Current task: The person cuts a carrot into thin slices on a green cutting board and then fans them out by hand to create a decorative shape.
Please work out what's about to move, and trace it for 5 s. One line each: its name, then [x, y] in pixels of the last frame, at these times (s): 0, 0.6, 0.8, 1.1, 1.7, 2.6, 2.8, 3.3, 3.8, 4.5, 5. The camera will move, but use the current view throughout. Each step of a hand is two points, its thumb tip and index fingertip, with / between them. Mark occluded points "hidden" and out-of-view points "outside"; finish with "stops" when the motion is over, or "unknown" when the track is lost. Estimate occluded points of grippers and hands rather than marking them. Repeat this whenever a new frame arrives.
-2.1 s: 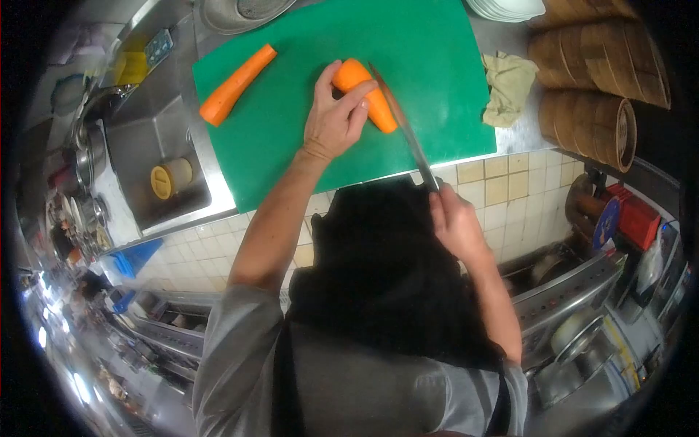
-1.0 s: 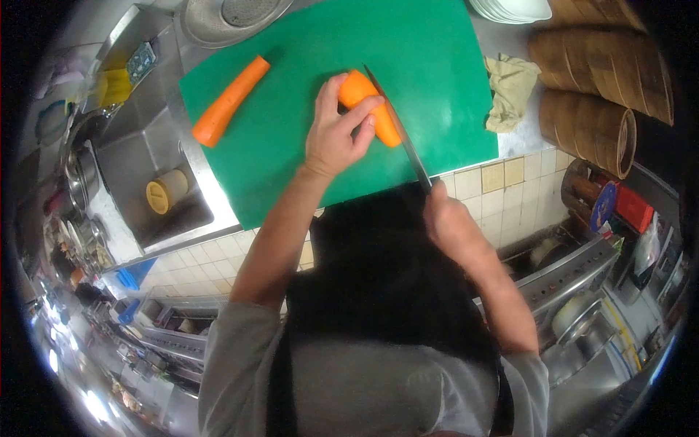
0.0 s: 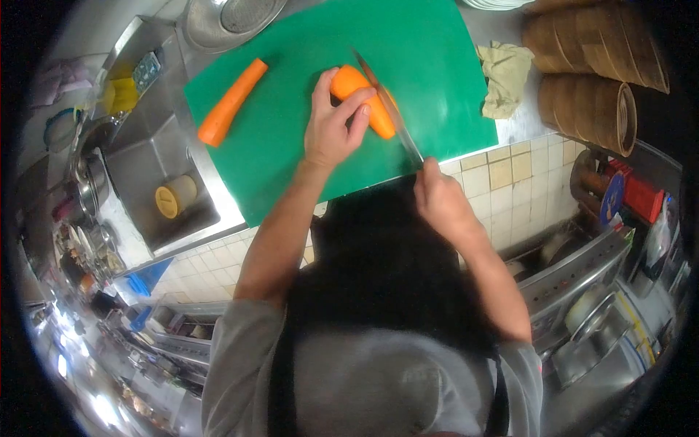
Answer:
steel kitchen knife: [395, 118] [404, 140] [397, 130] [386, 108] [390, 114] [390, 119] [381, 102] [392, 135] [389, 123] [396, 141] [390, 132]
right hand: [420, 180]/[428, 177] [430, 208]/[438, 204] [424, 198]/[432, 193] [410, 170]/[418, 165] [411, 177]/[421, 172] [411, 184]/[419, 179] [397, 163]/[406, 159] [413, 197]/[421, 190] [409, 182]/[417, 178] [415, 209]/[424, 205] [411, 204]/[419, 199]

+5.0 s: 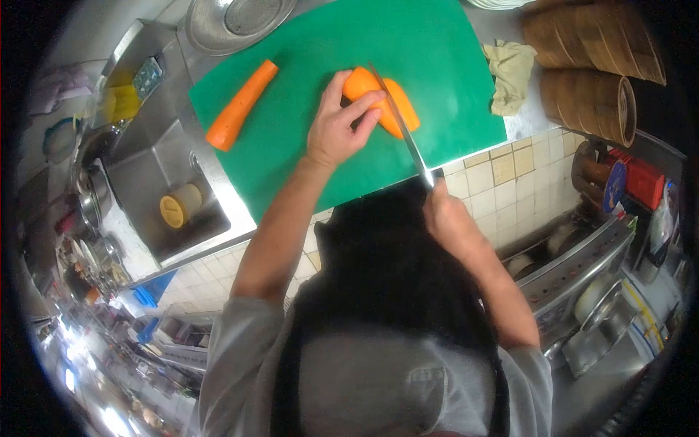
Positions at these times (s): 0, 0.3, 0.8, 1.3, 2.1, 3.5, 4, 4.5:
steel kitchen knife: [405, 131] [398, 114] [390, 106] [407, 133] [403, 127] [405, 131] [392, 109] [391, 107]
right hand: [429, 202]/[436, 197] [420, 179]/[427, 171] [412, 166]/[421, 158] [432, 198]/[440, 192] [430, 198]/[438, 192] [431, 203]/[439, 195] [411, 176]/[418, 167] [411, 172]/[419, 165]

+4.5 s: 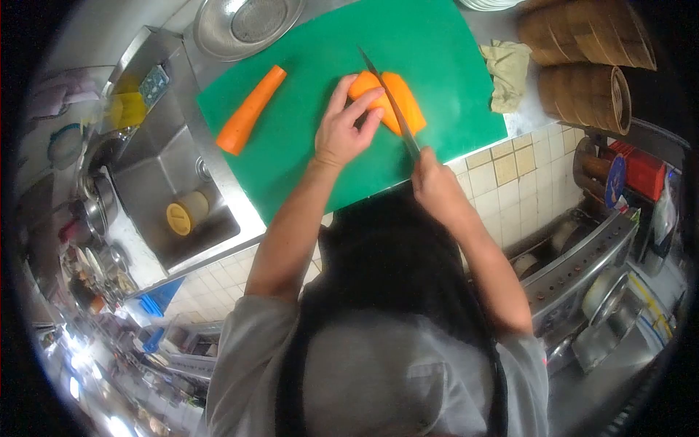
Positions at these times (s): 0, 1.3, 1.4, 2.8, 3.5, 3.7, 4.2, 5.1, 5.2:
steel kitchen knife: [395, 108] [399, 118] [394, 109] [402, 125] [387, 99] [398, 114] [405, 130] [390, 106] [390, 106]
right hand: [417, 170]/[425, 163] [424, 185]/[430, 177] [418, 172]/[423, 162] [424, 191]/[432, 184] [403, 160]/[410, 152] [419, 173]/[427, 168] [430, 196]/[437, 191] [407, 162]/[417, 157] [409, 161]/[419, 159]

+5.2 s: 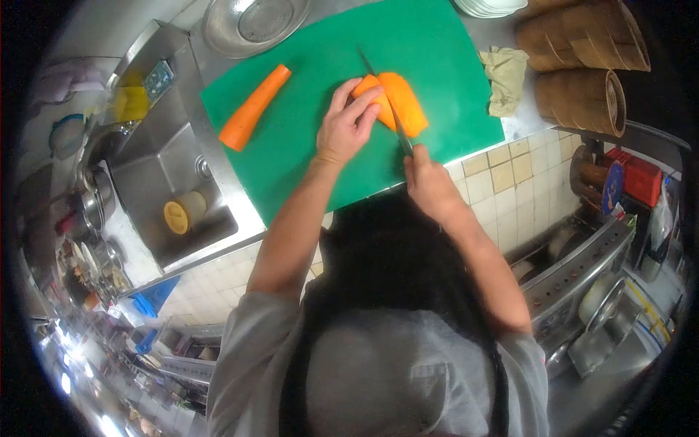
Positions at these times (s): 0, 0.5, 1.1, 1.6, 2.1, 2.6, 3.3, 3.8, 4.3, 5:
steel kitchen knife: [391, 107] [405, 126] [405, 130] [388, 105] [386, 103] [399, 115] [404, 126] [395, 113] [390, 107] [402, 124]
right hand: [408, 162]/[419, 159] [428, 188]/[436, 185] [429, 196]/[436, 191] [409, 165]/[416, 158] [406, 157]/[415, 151] [423, 173]/[432, 171] [428, 192]/[437, 189] [419, 179]/[426, 173] [409, 164]/[418, 158] [427, 187]/[436, 185]

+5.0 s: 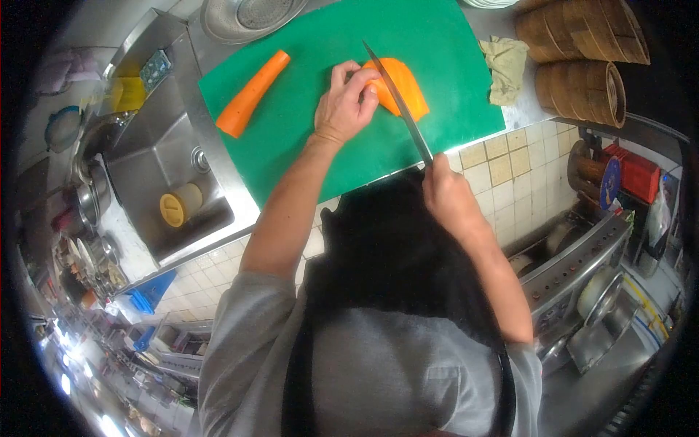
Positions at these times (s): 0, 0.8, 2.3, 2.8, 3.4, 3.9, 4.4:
steel kitchen knife: [403, 109] [389, 92] [401, 109] [390, 94] [395, 90] [399, 109] [395, 103]
right hand: [428, 172]/[438, 171] [409, 155]/[417, 145] [427, 180]/[436, 172] [416, 163]/[423, 154] [415, 148]/[424, 142] [426, 175]/[434, 169] [421, 168]/[428, 161]

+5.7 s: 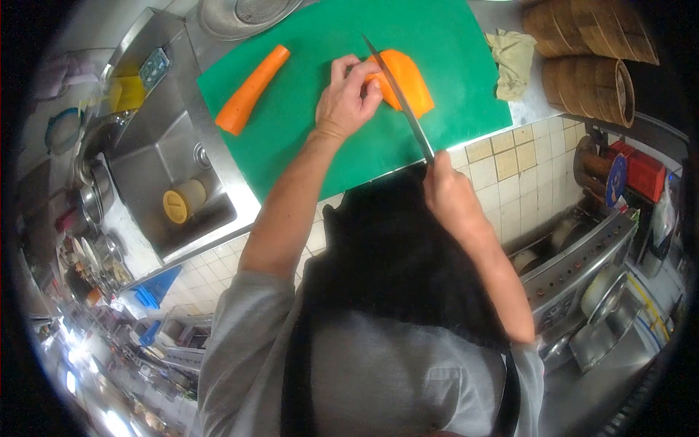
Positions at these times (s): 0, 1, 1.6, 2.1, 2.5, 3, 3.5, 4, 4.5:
steel kitchen knife: [404, 104] [387, 84] [400, 95] [401, 102] [391, 89] [384, 82] [402, 95] [404, 103] [402, 102]
right hand: [430, 173]/[439, 169] [408, 139]/[414, 129] [426, 160]/[436, 156] [427, 171]/[435, 165] [418, 154]/[425, 146] [406, 139]/[413, 130] [427, 161]/[437, 158] [430, 167]/[440, 165] [428, 169]/[436, 165]

